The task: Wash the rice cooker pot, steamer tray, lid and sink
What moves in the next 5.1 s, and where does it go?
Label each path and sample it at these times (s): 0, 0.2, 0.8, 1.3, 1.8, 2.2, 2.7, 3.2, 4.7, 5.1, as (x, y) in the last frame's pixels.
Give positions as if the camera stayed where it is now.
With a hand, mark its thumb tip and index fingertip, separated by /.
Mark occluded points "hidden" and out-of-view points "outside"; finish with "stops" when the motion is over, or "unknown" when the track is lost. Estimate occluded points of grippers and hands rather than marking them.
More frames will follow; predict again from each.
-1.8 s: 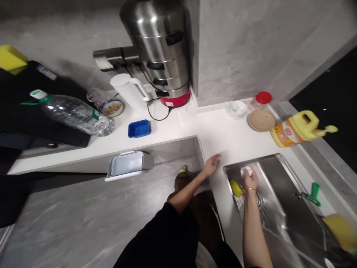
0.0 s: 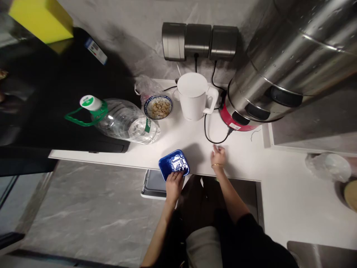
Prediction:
white wiping cloth: (215, 150) (200, 147) (185, 130) (213, 151) (199, 138) (241, 164) (280, 182) (248, 152) (304, 205) (300, 232)
blue plastic tray: (173, 165) (169, 170) (167, 168) (182, 153) (172, 152) (193, 147) (196, 144) (202, 142) (202, 142) hidden
translucent white round container: (332, 167) (332, 167) (332, 167) (332, 167) (332, 167) (332, 167) (332, 167) (332, 167) (323, 161) (334, 162)
left hand: (181, 176)/(185, 172) (178, 179)/(182, 174) (176, 177)/(179, 172) (187, 165)/(191, 161) (178, 163)/(181, 161) (195, 159)/(200, 157) (210, 162)/(214, 153) (240, 172)/(247, 167) (318, 164)/(320, 164) (331, 165)/(331, 167)
right hand: (213, 152)/(213, 145) (200, 149)/(198, 143) (183, 132)/(181, 129) (214, 152)/(212, 147) (199, 143)/(196, 138) (237, 167)/(239, 161) (281, 184)/(283, 180) (247, 154)/(244, 148) (301, 208)/(300, 203) (298, 234)/(302, 230)

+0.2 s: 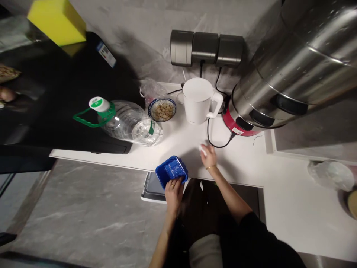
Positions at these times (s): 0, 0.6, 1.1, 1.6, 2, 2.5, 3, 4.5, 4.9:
white wiping cloth: (203, 150) (188, 133) (216, 154) (202, 141) (243, 169) (283, 188) (250, 157) (307, 212) (303, 240)
blue plastic tray: (171, 172) (169, 170) (184, 155) (174, 154) (196, 150) (199, 147) (205, 146) (205, 146) hidden
translucent white round container: (334, 175) (334, 175) (334, 175) (334, 175) (334, 175) (334, 175) (334, 175) (325, 167) (336, 169)
left hand: (180, 182)/(184, 177) (178, 180)/(182, 175) (190, 168)/(193, 164) (180, 166)/(183, 164) (197, 162)/(202, 160) (213, 166)/(217, 157) (243, 176)/(250, 172) (321, 171)/(322, 171) (334, 172)/(334, 174)
right hand: (202, 152)/(200, 146) (186, 134)/(184, 131) (216, 156)/(214, 150) (201, 146)/(199, 140) (240, 172)/(241, 165) (284, 191)/(286, 186) (249, 159)/(246, 153) (304, 216)/(303, 210) (301, 243)/(305, 239)

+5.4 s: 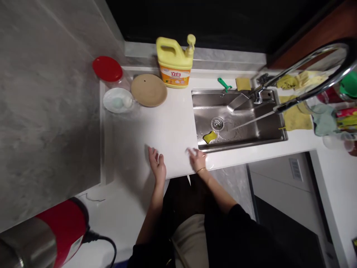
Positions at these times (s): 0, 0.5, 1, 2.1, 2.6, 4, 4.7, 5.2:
white wiping cloth: (192, 153) (214, 164) (297, 142) (282, 135) (280, 148) hidden (226, 138) (224, 134)
left hand: (161, 154)/(150, 146) (192, 147)/(189, 139) (250, 145)/(249, 139) (254, 144)/(252, 142) (249, 142)/(247, 139) (243, 121)/(238, 116) (229, 136)/(226, 135) (226, 133)/(225, 131)
right hand: (192, 156)/(188, 149) (210, 167)/(206, 161) (297, 146)/(298, 141) (286, 136)/(284, 131) (280, 149)/(279, 144) unknown

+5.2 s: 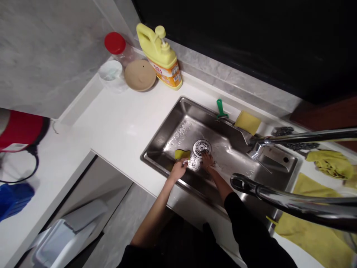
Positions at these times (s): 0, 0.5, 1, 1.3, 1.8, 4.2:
white wiping cloth: (185, 162) (189, 163) (191, 158) (196, 160) (191, 163) hidden
round metal drain strainer: (201, 148) (202, 148) (201, 150) (202, 156) (201, 149) (203, 159)
left hand: (188, 162)/(190, 159) (190, 164)/(193, 161) (193, 158)/(196, 155) (197, 160)/(200, 157) (193, 163)/(196, 160) (205, 164)/(205, 164)
right hand: (201, 161)/(200, 156) (200, 156)/(198, 152) (200, 157)/(199, 153) (204, 162)/(203, 156) (206, 150)/(203, 146) (206, 158)/(208, 159)

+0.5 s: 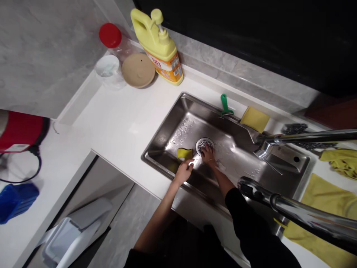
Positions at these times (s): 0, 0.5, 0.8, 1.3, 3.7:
white wiping cloth: (191, 163) (193, 157) (199, 159) (194, 162) hidden
round metal drain strainer: (205, 147) (204, 148) (204, 155) (203, 147) (206, 158)
left hand: (192, 164)/(196, 160) (195, 157)/(198, 154) (200, 159)/(203, 156) (195, 162)/(198, 159) (208, 164)/(208, 163)
right hand: (202, 155)/(200, 151) (202, 156)/(201, 152) (207, 160)/(205, 155) (208, 148)/(205, 144) (209, 157)/(211, 159)

